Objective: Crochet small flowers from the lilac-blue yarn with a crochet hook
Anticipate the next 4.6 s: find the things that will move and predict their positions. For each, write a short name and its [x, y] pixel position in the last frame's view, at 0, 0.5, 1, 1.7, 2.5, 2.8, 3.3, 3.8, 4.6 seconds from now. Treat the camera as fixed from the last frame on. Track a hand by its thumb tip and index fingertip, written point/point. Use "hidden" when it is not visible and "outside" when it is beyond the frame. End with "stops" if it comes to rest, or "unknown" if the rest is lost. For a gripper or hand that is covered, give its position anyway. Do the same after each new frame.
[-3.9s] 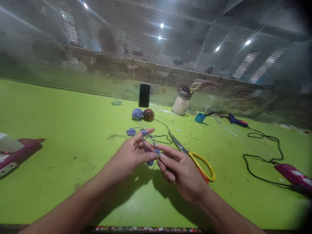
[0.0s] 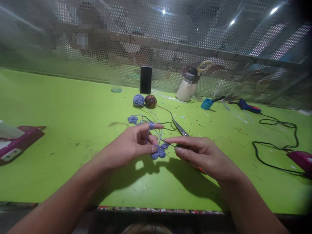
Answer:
thin metal crochet hook: [173, 146] [172, 145] [173, 144] [173, 145] [173, 145] [173, 145] [173, 145] [171, 153] [167, 149]
left hand: [162, 148]/[164, 127] [162, 149]/[162, 122] [162, 147]/[161, 123] [163, 145]/[162, 125] [164, 148]/[162, 124] [164, 148]/[162, 125] [163, 146]/[162, 125] [165, 147]/[165, 134] [161, 144]/[166, 130]
right hand: [174, 150]/[162, 143] [173, 148]/[162, 140] [174, 148]/[163, 139] [174, 150]/[162, 141] [174, 149]/[162, 141] [174, 149]/[162, 141] [175, 151]/[162, 142] [187, 157]/[165, 152] [183, 156]/[161, 147]

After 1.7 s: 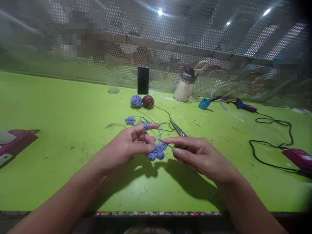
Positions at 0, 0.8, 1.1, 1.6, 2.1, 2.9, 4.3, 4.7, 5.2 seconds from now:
lilac-blue crochet flower with working yarn: [157, 151] [160, 154] [159, 154] [158, 153] [157, 158] [159, 151] [153, 148] [150, 147] [156, 152]
thin metal crochet hook: [170, 146] [171, 146] [171, 146] [171, 147] [169, 155] [165, 151] [160, 146] [159, 148] [168, 147]
left hand: [160, 147]/[159, 126] [161, 149]/[159, 125] [161, 150]/[159, 126] [160, 148]/[159, 126] [162, 149]/[162, 135] [158, 145]/[163, 131] [159, 142]/[156, 123] [154, 141]/[157, 131] [159, 146]/[160, 127]
right hand: [171, 151]/[159, 142] [172, 150]/[159, 142] [172, 150]/[160, 142] [173, 152]/[160, 143] [185, 158]/[163, 153] [181, 157]/[158, 148] [174, 154]/[156, 142] [177, 157]/[155, 145] [169, 153]/[158, 142]

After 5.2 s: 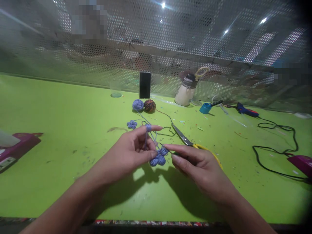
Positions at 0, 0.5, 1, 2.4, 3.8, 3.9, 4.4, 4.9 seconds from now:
left hand: [162, 151]/[163, 132] [162, 150]/[158, 121] [165, 151]/[160, 123] [166, 154]/[163, 126] [163, 150]/[167, 133] stops
right hand: [172, 158]/[161, 147] [171, 158]/[160, 147] [170, 159]/[160, 149] [173, 157]/[165, 148] [170, 155]/[162, 146] [169, 155]/[162, 146] [170, 157]/[162, 147] [176, 158]/[166, 151]

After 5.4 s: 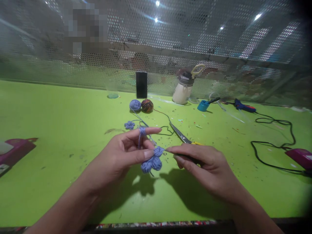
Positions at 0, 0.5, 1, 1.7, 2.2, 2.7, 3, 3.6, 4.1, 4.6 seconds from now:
lilac-blue crochet flower with working yarn: [153, 161] [153, 160] [155, 161] [159, 161] [159, 157] [159, 154] [157, 157] [156, 160] [158, 153] [158, 153]
thin metal crochet hook: [176, 155] [177, 156] [169, 154] [167, 151] [168, 150] [170, 148] [170, 153] [170, 158] [166, 152] [165, 151]
left hand: [160, 151]/[160, 131] [159, 150]/[161, 135] [161, 152]/[164, 142] [163, 155]/[155, 138] [158, 155]/[168, 132] [160, 150]/[152, 123] [160, 151]/[157, 127] [160, 151]/[159, 135] [154, 148]/[158, 136] [164, 146]/[153, 125]
right hand: [178, 158]/[166, 152] [176, 159]/[166, 155] [173, 160]/[164, 157] [169, 156]/[159, 140] [162, 152]/[156, 145] [170, 151]/[164, 140] [173, 159]/[164, 150] [185, 163]/[162, 156] [180, 160]/[160, 150] [165, 153]/[160, 148]

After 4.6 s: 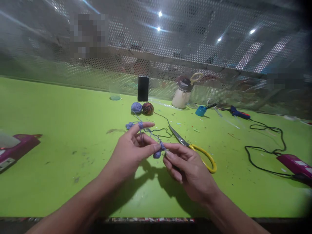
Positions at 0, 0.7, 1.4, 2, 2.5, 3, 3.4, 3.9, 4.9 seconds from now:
lilac-blue crochet flower with working yarn: [158, 151] [153, 155] [160, 157] [160, 156] [161, 156] [158, 158] [163, 152] [158, 155] [159, 156]
thin metal crochet hook: [165, 150] [163, 155] [170, 152] [170, 150] [170, 150] [165, 156] [170, 147] [169, 150] [170, 151]
left hand: [164, 145]/[154, 126] [158, 145]/[157, 132] [165, 152]/[168, 140] [163, 153]/[154, 156] [164, 151]/[149, 121] [154, 155]/[163, 124] [162, 148]/[149, 115] [164, 151]/[148, 121] [161, 155]/[154, 125]
right hand: [165, 152]/[160, 147] [178, 163]/[157, 151] [172, 158]/[162, 148] [170, 156]/[162, 146] [171, 154]/[164, 146] [164, 161]/[157, 154] [170, 152]/[164, 143] [170, 155]/[163, 146] [171, 157]/[163, 148]

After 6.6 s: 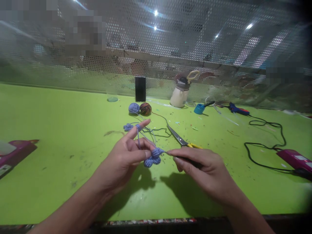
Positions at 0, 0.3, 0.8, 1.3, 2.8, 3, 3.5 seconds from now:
lilac-blue crochet flower with working yarn: [154, 157] [154, 157] [157, 159] [158, 160] [158, 151] [156, 156] [159, 160]
thin metal crochet hook: [175, 156] [176, 155] [177, 156] [176, 155] [167, 153] [165, 151] [169, 155]
left hand: [157, 152]/[148, 122] [158, 152]/[145, 120] [163, 152]/[139, 114] [164, 152]/[144, 115] [160, 150]/[144, 112] [163, 149]/[139, 113] [163, 160]/[149, 120]
right hand: [177, 160]/[167, 156] [177, 159]/[166, 155] [177, 160]/[166, 155] [173, 159]/[163, 156] [166, 157]/[157, 153] [167, 156]/[158, 146] [170, 161]/[160, 150]

